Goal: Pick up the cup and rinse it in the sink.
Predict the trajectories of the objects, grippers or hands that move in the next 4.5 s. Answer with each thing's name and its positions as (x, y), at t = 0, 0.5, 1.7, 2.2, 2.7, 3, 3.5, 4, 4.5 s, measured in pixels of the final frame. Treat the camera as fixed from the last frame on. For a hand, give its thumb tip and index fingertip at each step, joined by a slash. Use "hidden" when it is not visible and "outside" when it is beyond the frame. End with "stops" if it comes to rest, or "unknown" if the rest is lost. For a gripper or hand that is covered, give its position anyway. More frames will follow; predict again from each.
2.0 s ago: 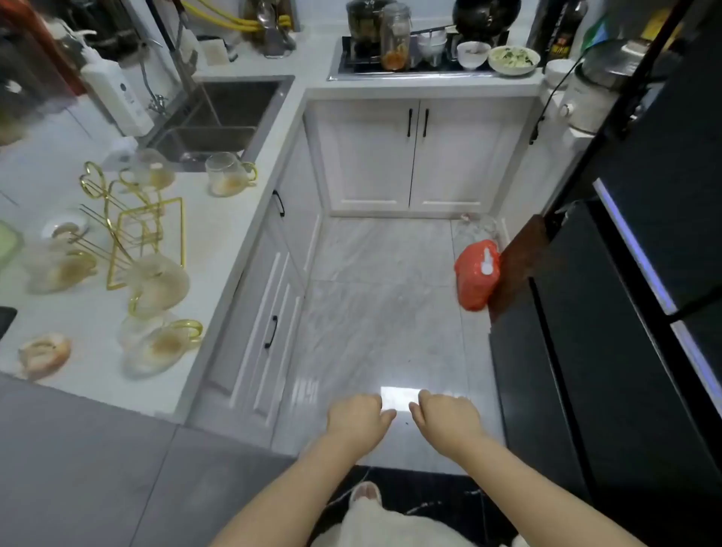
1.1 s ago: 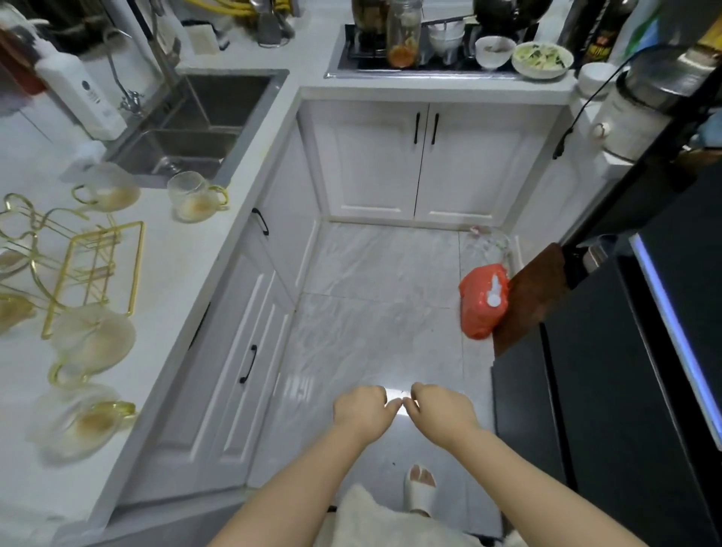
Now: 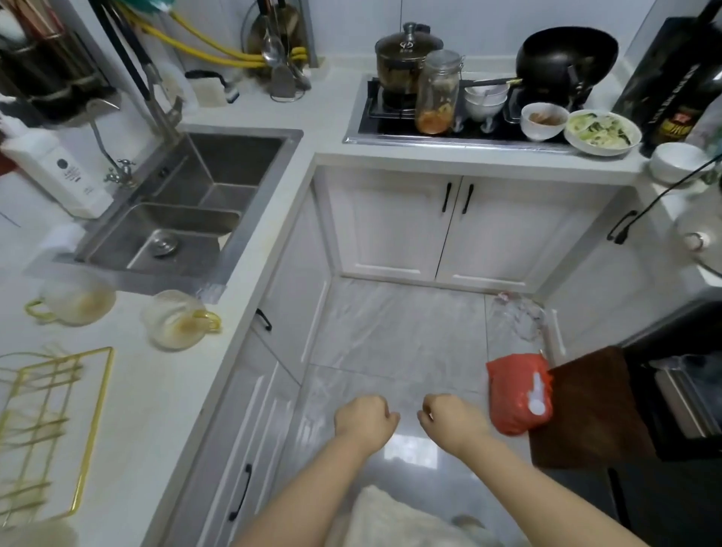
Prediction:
left hand: (394, 408)/(381, 412) (399, 324)/(388, 335) (353, 212)/(348, 226) (338, 185)/(338, 201) (299, 158)/(301, 173) (262, 154)/(261, 166) (207, 186)/(205, 193) (168, 244)/(161, 259) (183, 285)/(140, 340)
right hand: (422, 406)/(431, 416) (423, 318)/(429, 324) (367, 198)/(373, 205) (347, 171)/(354, 179) (299, 158)/(304, 163) (266, 151)/(267, 158) (218, 184)/(220, 186) (196, 248)/(185, 255) (190, 297)/(136, 308)

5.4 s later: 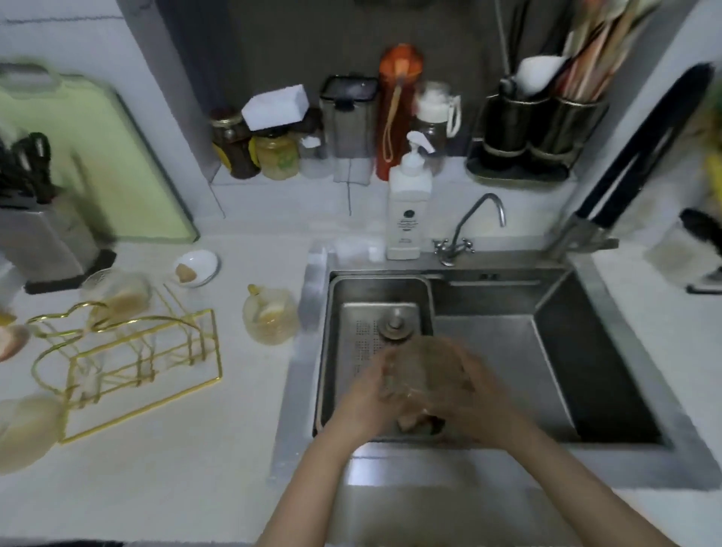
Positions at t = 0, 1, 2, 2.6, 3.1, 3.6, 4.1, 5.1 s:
glass cup with gold handle: (424, 377) (540, 328) (552, 300) (568, 296) (557, 281) (556, 281) (544, 295) (556, 294)
metal faucet handle: (602, 242) (602, 242) (602, 242) (602, 242) (603, 239) (591, 244) (606, 237) (626, 234)
left hand: (426, 401)/(412, 355) (545, 335)/(529, 281) (572, 300)/(527, 256) (554, 295)/(548, 300) (542, 278)/(538, 288) (543, 277)/(537, 287) (534, 286)/(523, 298) (570, 316)/(546, 265)
right hand: (422, 398)/(434, 346) (557, 334)/(568, 304) (572, 304)/(581, 284) (590, 331)/(609, 271) (619, 245)/(617, 231) (617, 245)/(605, 251) (617, 250)/(614, 243) (556, 303)/(566, 269)

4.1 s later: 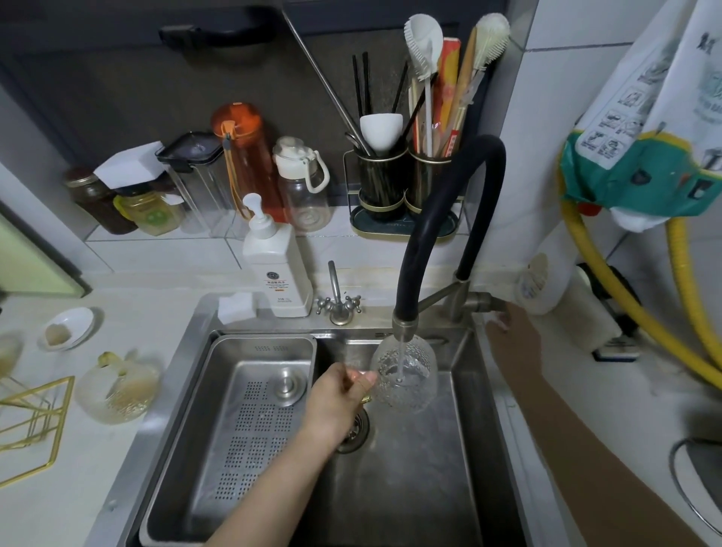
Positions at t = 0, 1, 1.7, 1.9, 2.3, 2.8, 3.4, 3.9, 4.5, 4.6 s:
glass cup with gold handle: (404, 373) (395, 385) (382, 392) (388, 377) (388, 372) (397, 371) (399, 371) (389, 382) (399, 371) (396, 373)
left hand: (375, 371)/(360, 385) (393, 417)/(381, 349) (389, 353)/(356, 315) (395, 370)/(380, 325) (386, 330)/(380, 326) (393, 331)/(390, 326) (402, 333)/(395, 321) (368, 319)/(389, 343) (382, 340)/(393, 356) (379, 337)/(391, 358)
right hand: (491, 321)/(492, 311) (368, 404)/(390, 359) (388, 389)/(381, 391) (401, 359)/(385, 364) (382, 366)/(368, 366) (391, 363)/(379, 370) (403, 352)/(386, 354) (382, 354)/(370, 360) (376, 411)/(362, 378) (371, 409)/(352, 368)

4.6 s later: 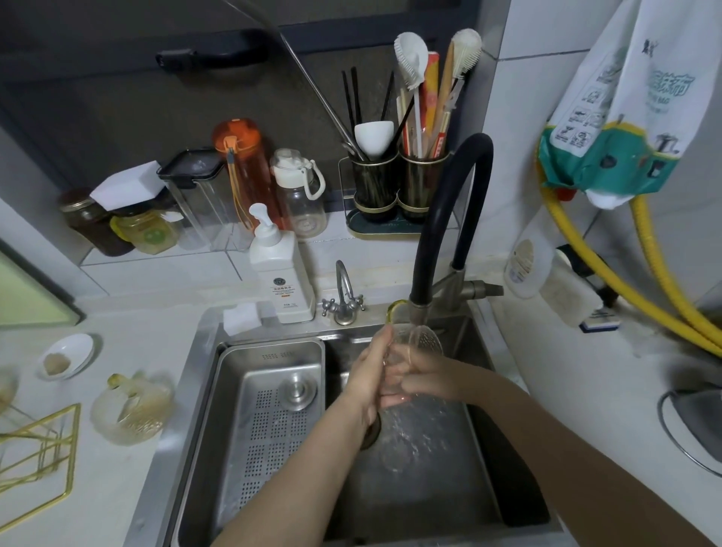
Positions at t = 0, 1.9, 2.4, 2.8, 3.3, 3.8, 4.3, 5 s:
glass cup with gold handle: (413, 356) (402, 360) (389, 356) (413, 372) (400, 369) (404, 367) (399, 358) (411, 372)
left hand: (394, 325)/(403, 345) (420, 397)/(397, 330) (402, 362)/(390, 321) (427, 385)/(410, 326) (397, 337)/(387, 330) (398, 365)/(395, 368) (383, 384)/(389, 383) (393, 349)/(381, 363)
right hand: (394, 391)/(371, 357) (442, 338)/(447, 335) (403, 352)/(396, 360) (407, 338)/(397, 346) (403, 338)/(393, 355) (404, 360)/(402, 373) (409, 364)/(412, 332) (409, 351)/(406, 347)

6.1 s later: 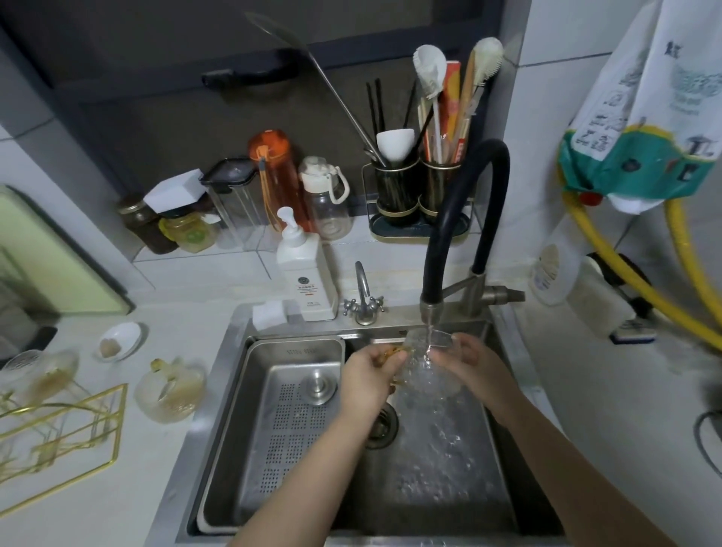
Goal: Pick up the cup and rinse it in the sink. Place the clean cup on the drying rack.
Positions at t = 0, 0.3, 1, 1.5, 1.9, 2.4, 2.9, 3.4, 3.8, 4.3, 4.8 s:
glass cup with gold handle: (430, 362) (444, 356) (432, 363) (426, 372) (413, 404) (400, 444) (365, 438) (153, 467) (2, 494) (17, 477) (55, 461)
left hand: (404, 352)/(405, 351) (418, 364)/(420, 362) (403, 360)/(402, 366) (392, 369)/(391, 352) (394, 406)/(395, 381) (374, 442)/(381, 423) (342, 457)/(335, 427) (119, 499)/(96, 465) outside outside (16, 477)/(21, 465)
right hand: (425, 353)/(436, 341) (441, 362)/(447, 332) (476, 336)/(476, 304) (415, 383)/(422, 346) (403, 402)/(430, 383) (392, 436)/(405, 427) (355, 440)/(369, 437) (146, 491)/(167, 420) outside/(19, 448) outside/(37, 450) (38, 472)/(68, 431)

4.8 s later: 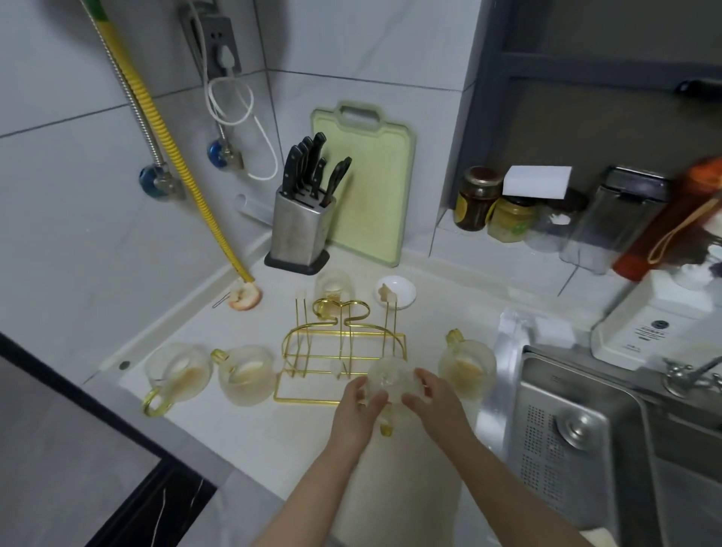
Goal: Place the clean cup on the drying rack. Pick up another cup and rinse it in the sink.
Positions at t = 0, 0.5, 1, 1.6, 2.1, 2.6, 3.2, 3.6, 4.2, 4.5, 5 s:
glass cup with gold handle: (178, 372) (178, 372) (178, 372) (178, 372) (186, 363) (190, 363) (228, 415) (373, 471) (475, 496) (471, 482) hidden
glass cup with gold handle: (247, 376) (247, 376) (247, 376) (247, 376) (238, 367) (236, 379) (287, 435) (434, 499) outside outside (561, 518)
left hand: (385, 390)/(369, 377) (390, 387)/(369, 380) (370, 416)/(359, 402) (172, 398)/(172, 389) (193, 374)/(152, 343) (196, 370)/(160, 339) (247, 431)/(198, 385) (406, 504)/(349, 427) (512, 546)/(463, 445) (506, 525)/(468, 436) (575, 486)/(553, 438)
right hand: (402, 395)/(414, 368) (406, 404)/(416, 373) (396, 458)/(388, 452) (235, 417)/(239, 395) (220, 382)/(235, 331) (216, 392)/(234, 347) (268, 455)/(291, 392) (427, 534)/(451, 460) outside/(620, 531) outside/(618, 507) outside/(609, 472)

